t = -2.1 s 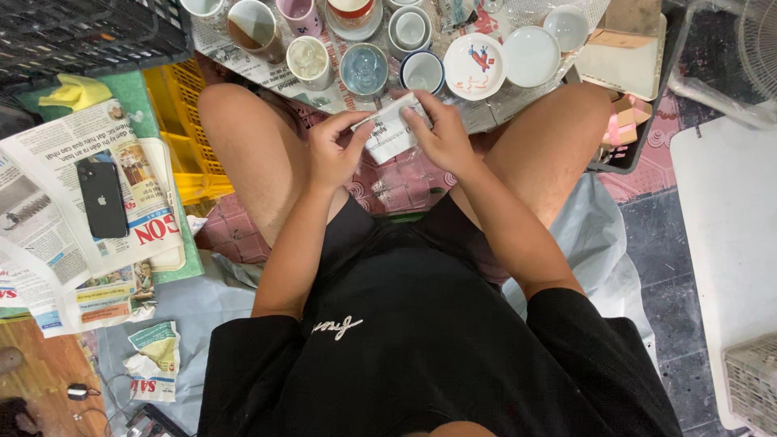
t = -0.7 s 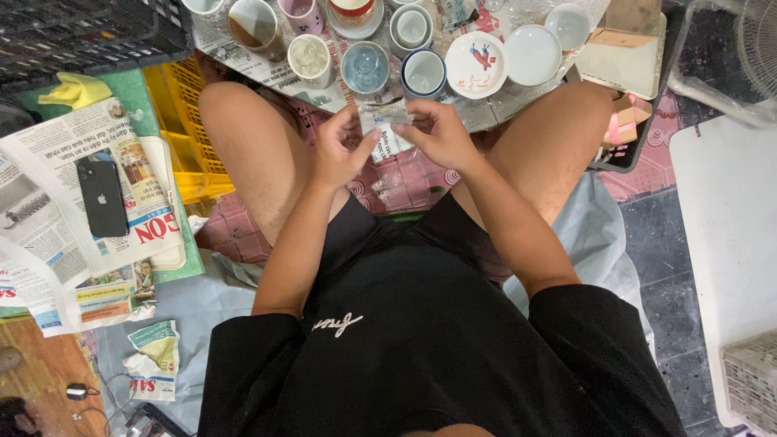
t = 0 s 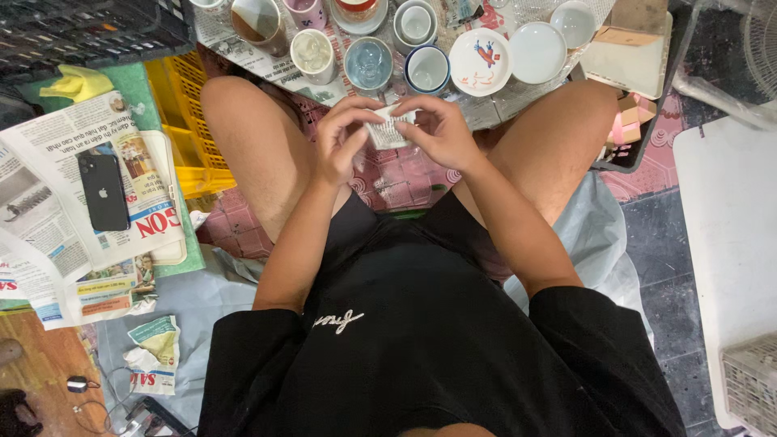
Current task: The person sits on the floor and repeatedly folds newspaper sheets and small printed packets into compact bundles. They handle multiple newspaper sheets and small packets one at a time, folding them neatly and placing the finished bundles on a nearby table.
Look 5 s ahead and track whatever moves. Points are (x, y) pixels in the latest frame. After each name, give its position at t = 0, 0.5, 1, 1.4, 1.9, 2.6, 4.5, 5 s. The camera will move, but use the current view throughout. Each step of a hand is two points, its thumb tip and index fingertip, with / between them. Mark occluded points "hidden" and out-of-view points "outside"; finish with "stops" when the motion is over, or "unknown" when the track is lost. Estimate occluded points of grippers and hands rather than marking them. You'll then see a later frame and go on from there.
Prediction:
left hand: (366, 129)/(376, 116) (373, 118)/(372, 105) (379, 126)/(377, 106) (367, 125)/(380, 121) (384, 144)/(381, 106) (373, 125)/(371, 113) outside outside
right hand: (402, 126)/(399, 115) (404, 116)/(403, 102) (406, 114)/(406, 107) (406, 125)/(394, 103) (414, 116)/(408, 105) (407, 134)/(403, 115) (366, 134)/(354, 108) (419, 31)/(402, 18)

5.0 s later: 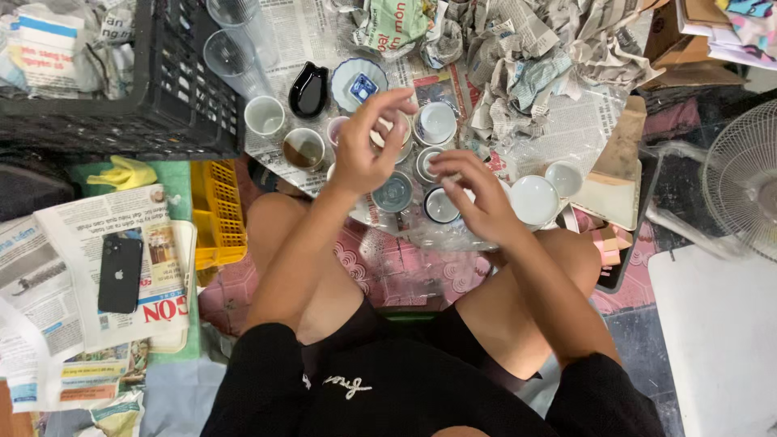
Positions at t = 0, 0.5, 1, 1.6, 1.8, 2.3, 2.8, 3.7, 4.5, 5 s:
crumpled green-printed newspaper sheet: (395, 24) (395, 24) (389, 31) (412, 31) (401, 65) (417, 139) (436, 161) (447, 197) (464, 244) (443, 167)
white plate with colorful motifs: hidden hidden hidden hidden hidden hidden hidden (423, 150) (444, 171) (522, 167)
left hand: (404, 120)/(409, 88) (410, 148)/(414, 119) (408, 145)/(411, 112) (396, 126)/(393, 99) (389, 140)/(395, 125) (408, 189)/(414, 174) (401, 204)/(415, 190) (398, 205)/(413, 196) (387, 189)/(392, 175) (380, 148)/(365, 109)
right hand: (446, 184)/(432, 173) (417, 85)/(400, 73) (413, 58)/(400, 54) (429, 74)/(420, 73) (417, 134)/(417, 133) (459, 171)/(461, 157) (485, 159)/(490, 142) (479, 172)/(479, 165) (487, 148)/(476, 149) (563, 121)/(546, 112)

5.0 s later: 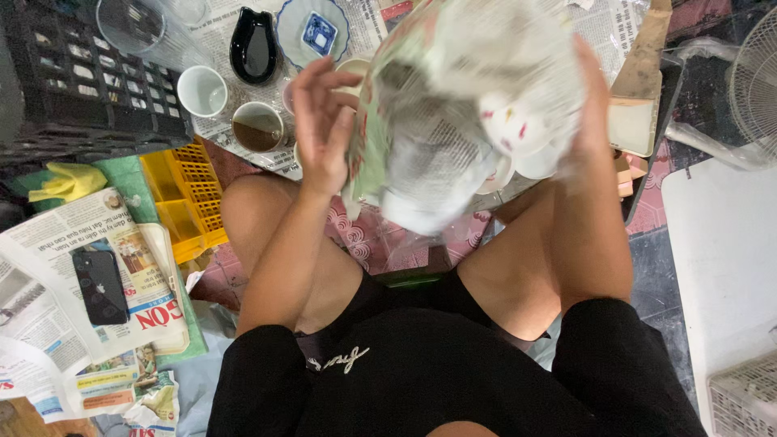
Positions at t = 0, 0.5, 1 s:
white plate with colorful motifs: (524, 112) (504, 58) (465, 73)
left hand: (351, 114)/(326, 65) (440, 144)/(435, 126) (421, 62)/(414, 87)
right hand: (574, 51)/(553, 38) (590, 45)/(590, 20) (532, 79)/(520, 58)

